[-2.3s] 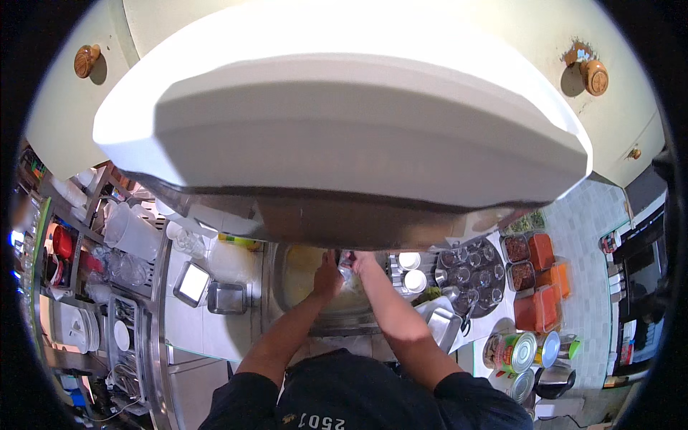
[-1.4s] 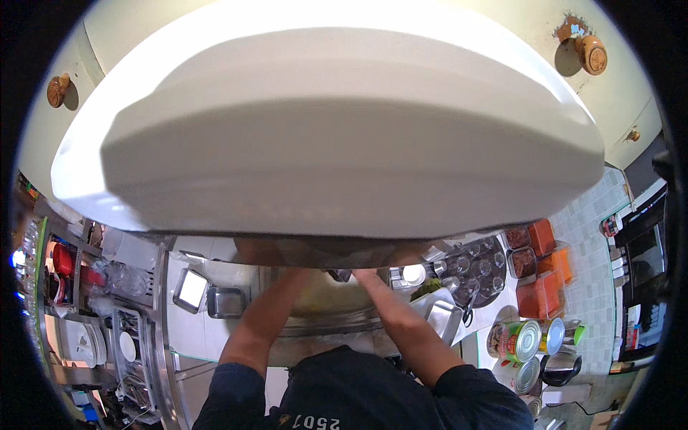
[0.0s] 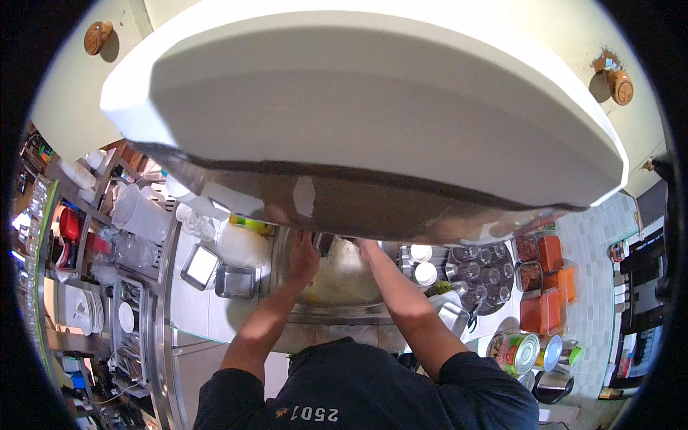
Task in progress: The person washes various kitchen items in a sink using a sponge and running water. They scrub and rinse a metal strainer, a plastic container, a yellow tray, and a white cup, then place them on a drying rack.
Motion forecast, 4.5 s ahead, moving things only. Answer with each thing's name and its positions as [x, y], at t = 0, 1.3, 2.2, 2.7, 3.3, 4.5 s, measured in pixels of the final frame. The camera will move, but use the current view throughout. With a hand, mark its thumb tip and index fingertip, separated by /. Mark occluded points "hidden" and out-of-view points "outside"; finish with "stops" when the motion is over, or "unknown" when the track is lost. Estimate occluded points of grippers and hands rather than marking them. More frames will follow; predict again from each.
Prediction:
small steel pan: [323, 244] [290, 263] [239, 282] stops
round metal sink strainer: hidden hidden hidden hidden [367, 267] [351, 267]
left hand: [310, 248]/[308, 231] [284, 273]/[291, 252] [238, 287]/[230, 267] [292, 310]/[296, 301] stops
right hand: [349, 229]/[350, 220] [363, 247]/[369, 241] [359, 271]/[362, 267] [366, 264]/[373, 260] [362, 266]/[369, 262] [362, 275]/[364, 275]

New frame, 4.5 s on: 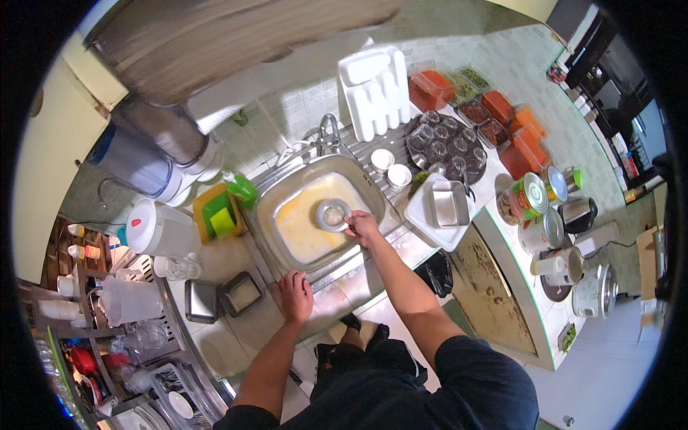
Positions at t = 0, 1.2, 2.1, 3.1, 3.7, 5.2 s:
round metal sink strainer: [332, 215] [334, 216] [451, 272] hidden [432, 263] [322, 236]
left hand: [307, 283]/[304, 274] [299, 285]/[295, 276] [422, 315]/[429, 304] [403, 304]/[405, 301] [407, 296]/[402, 302] [313, 258]/[309, 254]
right hand: [346, 216]/[347, 215] [346, 224]/[350, 222] [459, 284]/[460, 282] [409, 285]/[408, 283] [434, 274]/[436, 272] [339, 231]/[338, 227]

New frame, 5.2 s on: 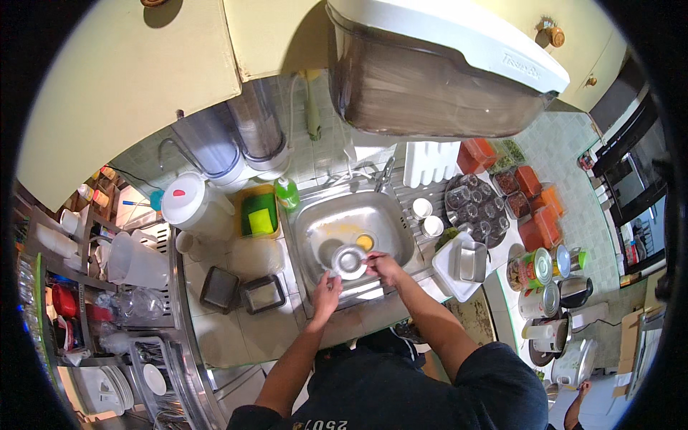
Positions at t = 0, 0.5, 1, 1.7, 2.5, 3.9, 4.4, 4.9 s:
round metal sink strainer: [349, 261] [321, 274] [318, 273] [320, 274] [320, 274] [338, 248] [363, 243] [365, 242]
chrome faucet: [385, 175] [376, 188] [383, 180] stops
left hand: [337, 279]/[333, 275] [314, 283]/[308, 286] [313, 285]/[305, 285] [317, 284]/[309, 283] [317, 285]/[310, 283] [332, 255]/[325, 255] [352, 248]/[345, 244] [363, 204]/[365, 204]
right hand: [365, 260]/[365, 257] [366, 177]/[364, 179] [354, 214]/[347, 219] [348, 201]/[340, 206] [344, 211]/[334, 220] [360, 221]/[359, 226] [373, 214]/[374, 214] [381, 192]/[378, 187]

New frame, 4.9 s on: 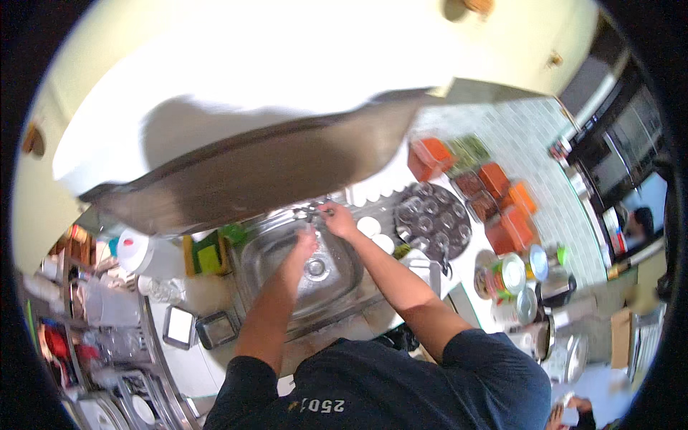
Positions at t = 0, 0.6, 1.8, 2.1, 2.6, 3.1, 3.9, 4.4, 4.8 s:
rectangular steel pan: [427, 276] [427, 276] [171, 326] [182, 328] stops
white plastic lid: [416, 277] [416, 277] [416, 277] [413, 284] [384, 284] [271, 258] [314, 248] [297, 251] [301, 254]
clear plastic container: hidden hidden hidden [408, 292] [372, 291] [293, 275] hidden hidden hidden
left hand: [313, 227]/[316, 227] [305, 204]/[301, 192] [188, 342]/[188, 340] [193, 338]/[187, 332] [350, 330]/[357, 304] [267, 281]/[263, 269] [295, 241]/[297, 238] [284, 256]/[278, 243] [290, 267]/[282, 251]
right hand: [323, 216]/[321, 210] [350, 292]/[348, 285] [317, 294]/[314, 281] [434, 288]/[449, 284] [391, 297]/[396, 299] [302, 273]/[300, 277] [291, 238]/[292, 225] [281, 232]/[285, 223] [296, 235]/[301, 231]

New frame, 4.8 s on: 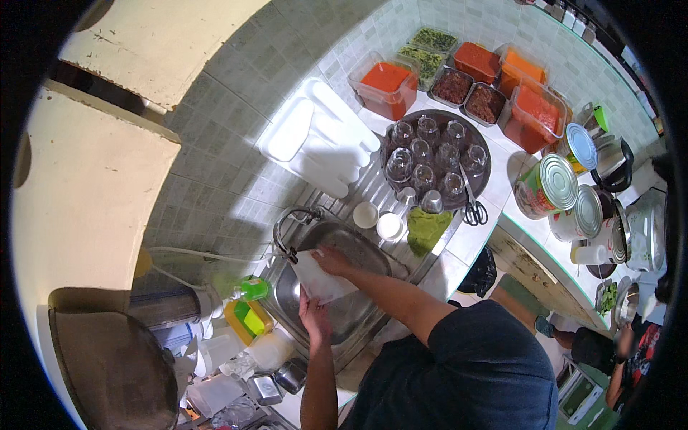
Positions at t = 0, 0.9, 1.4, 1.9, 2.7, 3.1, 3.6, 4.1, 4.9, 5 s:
white plastic lid: [321, 276] [306, 270] [292, 288] [292, 330] [337, 372] [348, 375] stops
left hand: [316, 297]/[303, 283] [301, 276]/[300, 267] [279, 309]/[276, 304] [293, 354]/[292, 349] [356, 394]/[342, 386] [338, 318]/[313, 313] [327, 264]/[312, 251] [316, 286]/[300, 267] [315, 284]/[302, 260] [320, 288]/[308, 264]
right hand: [310, 256]/[315, 245] [317, 270]/[302, 267] [336, 268]/[332, 254] [335, 260]/[338, 256] [348, 254]/[349, 254] [366, 261]/[364, 265] [311, 250]/[309, 254] [306, 248]/[304, 256] [309, 249]/[304, 254] [314, 242]/[309, 247]

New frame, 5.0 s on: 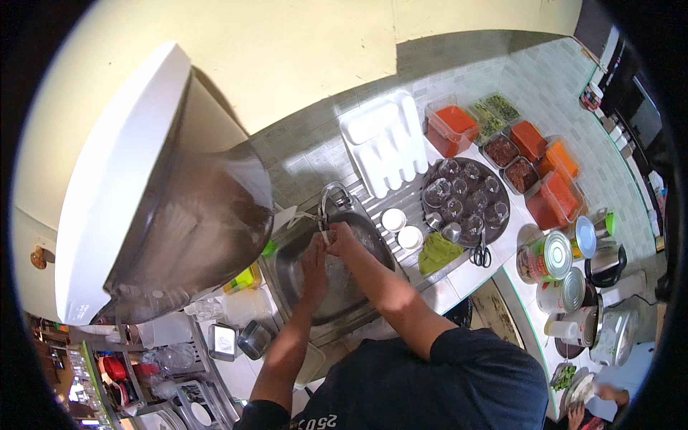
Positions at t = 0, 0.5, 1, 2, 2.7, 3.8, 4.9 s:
clear plastic container: [342, 263] [337, 271] [345, 257] [339, 261] [273, 286] [260, 382] [231, 394]
frosted plastic tub: [247, 306] [247, 306] [247, 306] [247, 306] [247, 306] [247, 306] [259, 321]
left hand: [321, 268]/[322, 242] [323, 267]/[318, 244] [326, 266]/[317, 243] [326, 260]/[328, 243] [286, 306]/[286, 289] [265, 400]/[259, 396] [280, 347]/[263, 336]
right hand: [328, 229]/[321, 231] [321, 240]/[318, 241] [321, 243]/[321, 241] [339, 228]/[331, 232] [328, 204]/[333, 192] [267, 264]/[270, 259] [279, 286]/[280, 286]

